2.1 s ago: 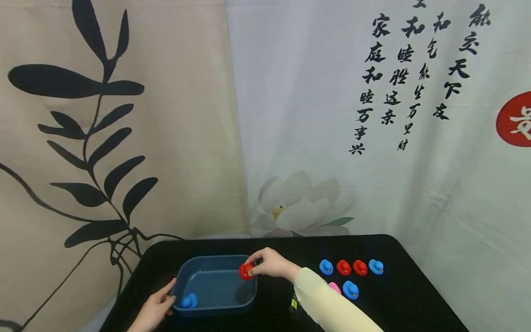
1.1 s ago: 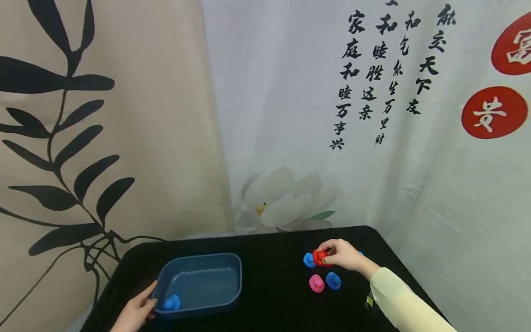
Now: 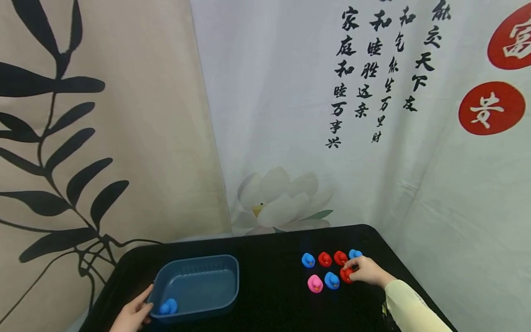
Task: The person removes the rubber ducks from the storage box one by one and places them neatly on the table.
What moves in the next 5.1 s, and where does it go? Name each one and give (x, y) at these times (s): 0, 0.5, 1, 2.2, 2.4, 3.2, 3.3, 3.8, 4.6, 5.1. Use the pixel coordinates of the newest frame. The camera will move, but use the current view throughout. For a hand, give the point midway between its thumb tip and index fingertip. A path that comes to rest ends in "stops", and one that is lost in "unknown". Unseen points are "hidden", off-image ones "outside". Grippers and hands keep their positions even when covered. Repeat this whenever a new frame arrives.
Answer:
right hand: (342, 274) (342, 277) (342, 279) (341, 253) (324, 246) (234, 255) (222, 258) (184, 280) (158, 306) (157, 309)

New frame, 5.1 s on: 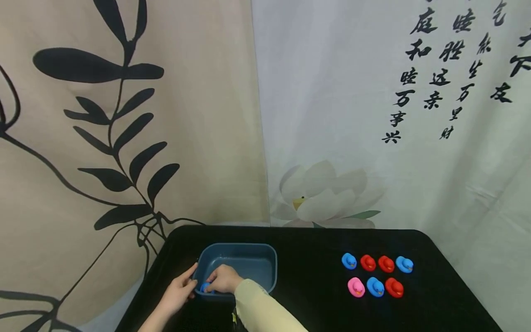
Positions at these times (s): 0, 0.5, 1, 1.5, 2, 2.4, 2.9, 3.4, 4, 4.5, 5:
blue rubber duck: (206, 288) (207, 287) (217, 280) (236, 273) (274, 272) (324, 265) (376, 262) (392, 262) (415, 274) (418, 284) (416, 287)
right hand: (201, 287) (203, 286) (212, 277) (233, 271) (270, 271) (321, 263) (374, 260) (389, 260) (412, 273) (416, 284) (414, 287)

